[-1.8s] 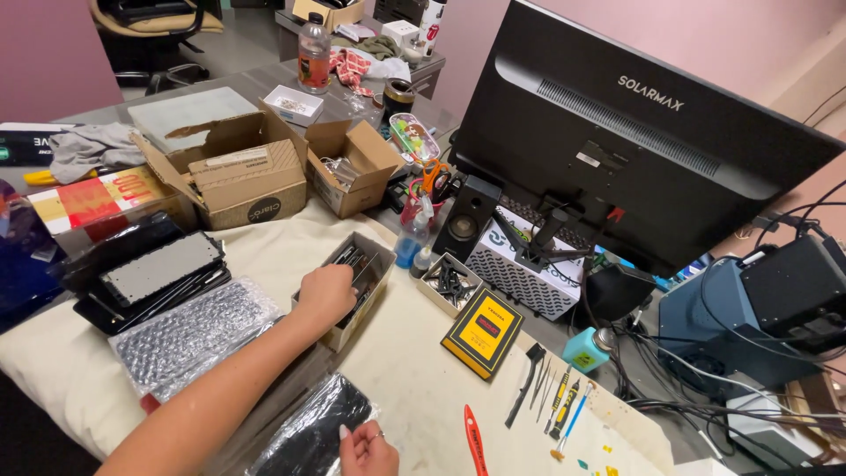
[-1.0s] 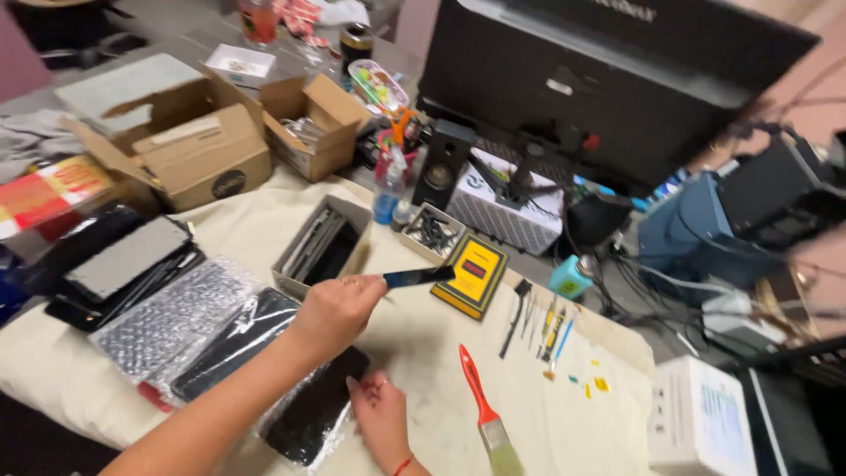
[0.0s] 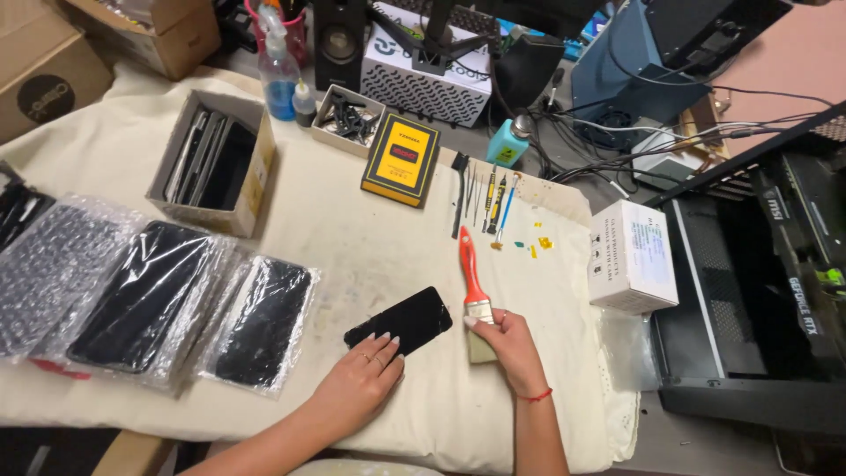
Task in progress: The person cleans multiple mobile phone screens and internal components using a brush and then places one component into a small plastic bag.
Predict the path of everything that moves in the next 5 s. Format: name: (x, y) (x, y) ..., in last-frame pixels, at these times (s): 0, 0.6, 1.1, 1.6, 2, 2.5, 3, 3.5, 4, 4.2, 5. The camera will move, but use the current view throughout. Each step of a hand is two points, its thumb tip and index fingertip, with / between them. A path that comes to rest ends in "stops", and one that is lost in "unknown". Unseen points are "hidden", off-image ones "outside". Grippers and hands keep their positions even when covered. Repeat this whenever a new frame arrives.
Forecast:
black phone screen with grey back and orange flex cable: (400, 325) (400, 340) (393, 331) (388, 342) (390, 338) (395, 337) (395, 337) (414, 326) (419, 336) stops
paintbrush with red handle: (475, 296) (379, 323) (383, 332) (413, 311) (443, 299) (476, 278) (480, 318) (578, 337) (449, 346) (472, 308) (484, 324)
left hand: (397, 375)/(396, 361) (360, 419)/(364, 388) (357, 415)/(357, 391) (359, 409)/(359, 389) (359, 407)/(359, 390) (353, 404)/(358, 389) (372, 387)/(369, 347) (363, 336)/(380, 330) (372, 386)/(381, 364) (382, 393)/(387, 372) (395, 405)/(401, 388)
right hand: (469, 322)/(467, 328) (365, 334)/(365, 323) (376, 352)/(374, 349) (399, 323)/(399, 321) (426, 315)/(427, 317) (441, 286)/(442, 287) (446, 324)/(444, 324) (520, 313)/(518, 312) (404, 356)/(408, 346) (433, 310)/(438, 306) (446, 311)/(447, 305)

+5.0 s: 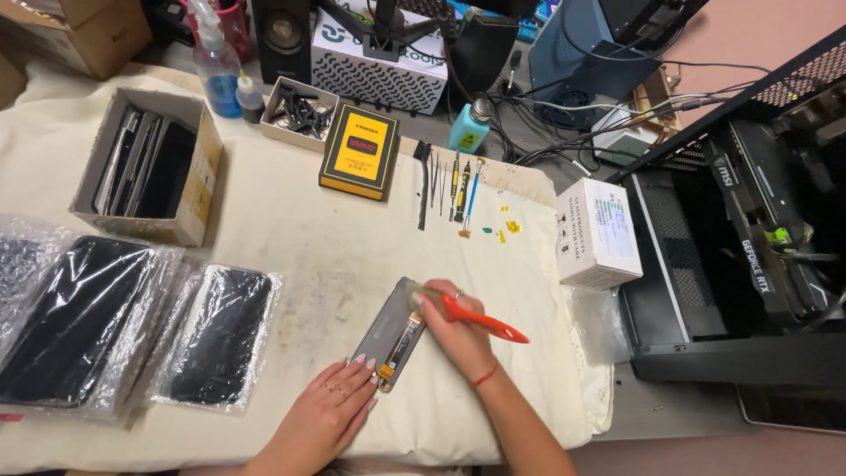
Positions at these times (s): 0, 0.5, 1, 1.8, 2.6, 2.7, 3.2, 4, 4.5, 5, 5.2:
black phone screen with grey back and orange flex cable: (393, 333) (395, 330) (385, 313) (388, 313) (396, 336) (396, 336) (396, 336) (396, 336) (396, 336) (396, 336) (378, 332)
paintbrush with red handle: (457, 309) (471, 285) (488, 297) (517, 323) stops
small clear plastic bag: hidden hidden hidden (598, 323) (598, 323) (598, 323) (598, 323) (689, 331) (566, 338) (367, 237) (336, 233)
left hand: (373, 401)/(378, 382) (371, 399)/(378, 382) (383, 409)/(379, 369) (380, 392)/(378, 357) (439, 304)/(432, 259) (447, 294)/(437, 254) (428, 271)/(408, 246) (576, 343)/(584, 307) (518, 352)/(518, 347) (343, 299)/(325, 265) (331, 295)/(335, 284)
right hand: (418, 300)/(419, 294) (445, 280)/(448, 282) (481, 307)/(486, 310) (451, 303)/(461, 284) (590, 467)/(588, 468) outside (599, 362)/(615, 352) (682, 370)/(680, 361) (625, 315)/(611, 313) (399, 290)/(401, 260) (366, 328)/(396, 272)

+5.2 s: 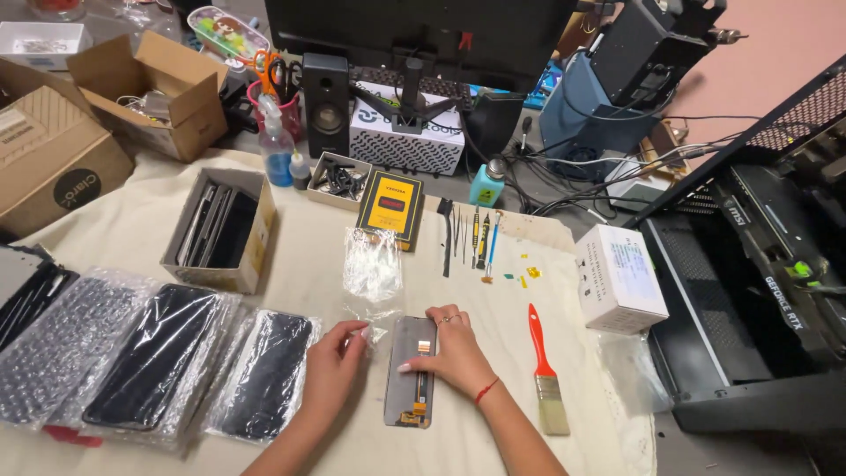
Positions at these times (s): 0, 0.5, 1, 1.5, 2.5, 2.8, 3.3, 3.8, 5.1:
black phone screen with grey back and orange flex cable: (410, 372) (434, 390) (471, 433) (451, 424) (453, 393) (452, 394) (453, 393) (451, 394) (441, 394)
small clear plastic bag: (371, 280) (374, 291) (378, 293) (383, 301) (359, 307) (354, 308) (351, 309) (351, 315) (354, 324)
left hand: (367, 336)/(370, 327) (375, 356)/(375, 342) (378, 357)/(381, 349) (381, 351)/(379, 345) (389, 371)/(396, 366) (389, 372)/(396, 366) (387, 375)/(394, 364) (386, 383)/(395, 357) (395, 378)/(408, 361)
right hand: (399, 368)/(425, 317) (441, 371)/(453, 362) (493, 426)/(502, 400) (473, 435)/(478, 403) (465, 412)/(484, 393) (466, 410)/(482, 393) (468, 408)/(484, 390) (468, 410)/(482, 391) (457, 407)/(469, 387)

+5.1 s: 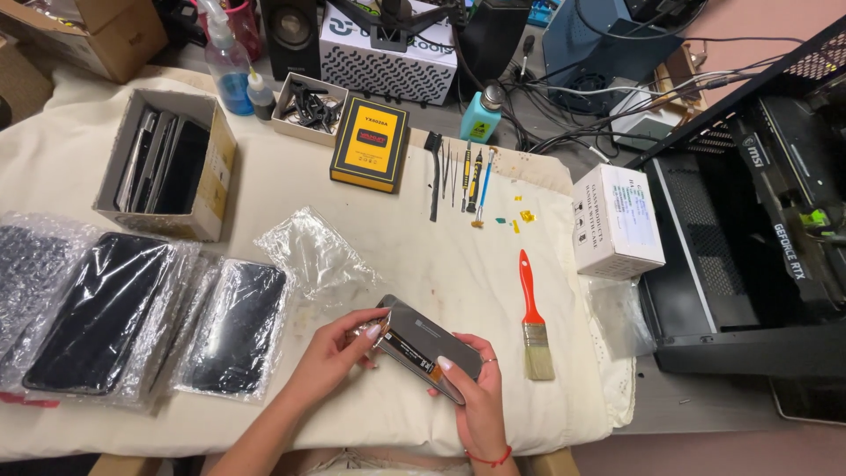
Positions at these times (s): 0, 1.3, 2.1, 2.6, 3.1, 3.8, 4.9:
black phone screen with grey back and orange flex cable: (426, 348) (395, 339) (386, 303) (395, 255) (414, 223) (375, 295) (323, 306)
small clear plastic bag: (330, 275) (375, 289) (386, 300) (397, 249) (413, 220) (375, 295) (321, 312)
left hand: (377, 332)/(390, 313) (396, 352)/(408, 342) (388, 372)/(394, 317) (375, 250)/(376, 221) (378, 239)/(382, 230) (346, 338)/(335, 347) (300, 371)/(304, 373)
right hand: (442, 360)/(455, 339) (415, 392)/(436, 330) (406, 354)/(412, 319) (426, 242)/(423, 239) (445, 220)/(442, 216) (389, 310)/(398, 315) (291, 324)/(300, 333)

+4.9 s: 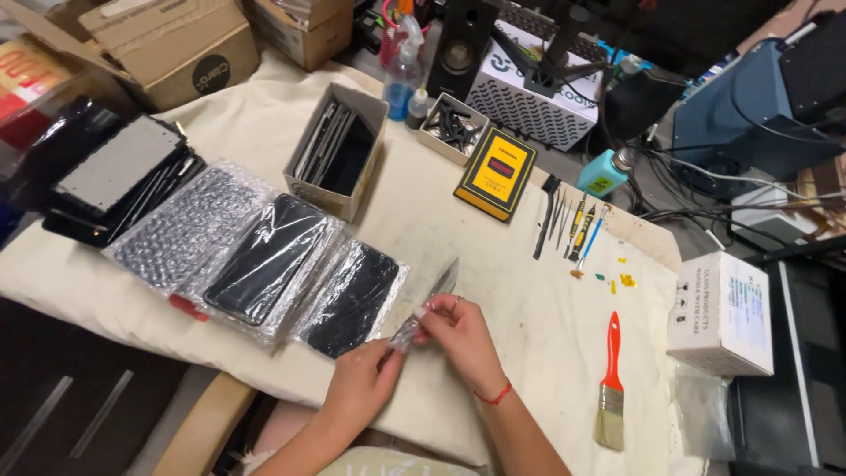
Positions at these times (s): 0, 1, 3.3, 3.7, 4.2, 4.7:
black phone screen with grey back and orange flex cable: (428, 301) (354, 300) (356, 293) stops
paintbrush with red handle: (612, 381) (612, 381) (612, 381) (610, 368) (546, 355) (526, 310)
small clear plastic bag: (426, 307) (354, 303) (357, 295) stops
left hand: (398, 353)/(399, 356) (363, 359)/(376, 377) (406, 399)/(420, 375) (441, 426)/(454, 380) (412, 427)/(461, 382) (413, 428)/(460, 383)
right hand: (414, 310)/(419, 320) (331, 270)/(336, 275) (505, 302)/(525, 308) (589, 367)/(617, 377) (558, 341)/(525, 340) (496, 305)/(490, 297)

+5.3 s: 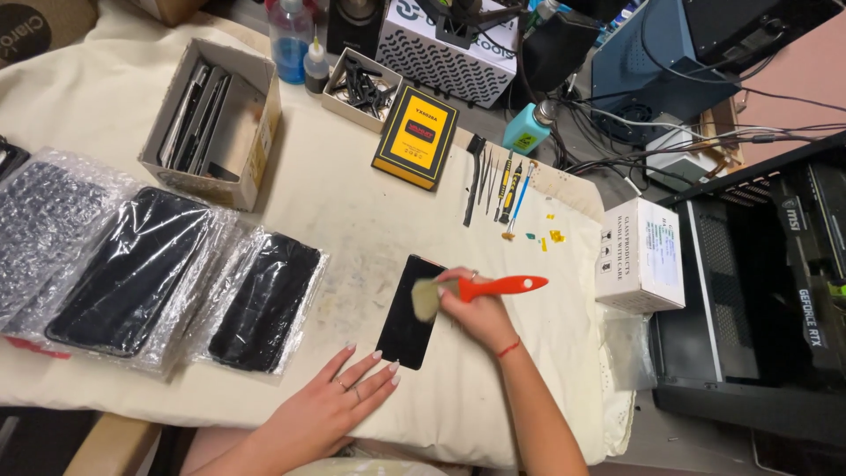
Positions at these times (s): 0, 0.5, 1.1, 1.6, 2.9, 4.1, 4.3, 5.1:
paintbrush with red handle: (476, 288) (463, 353) (461, 344) (460, 261) (426, 362) (532, 371) (546, 378) (432, 332)
black phone screen with grey and black back: (411, 312) (412, 310) (412, 311) (411, 311) (412, 307) (411, 310) (411, 306) (392, 315)
left hand: (353, 430)/(395, 382) (354, 418)/(394, 380) (355, 426)/(395, 381) (354, 419)/(394, 379) (353, 432)/(392, 381) (421, 368)/(408, 321) (416, 364)/(415, 321) (372, 416)/(375, 391)
right hand: (442, 291)/(436, 284) (431, 362)/(424, 355) (432, 338)/(429, 332) (436, 252)/(434, 245) (391, 368)/(393, 354) (474, 363)/(476, 352) (486, 367)/(487, 356) (386, 348)/(393, 338)

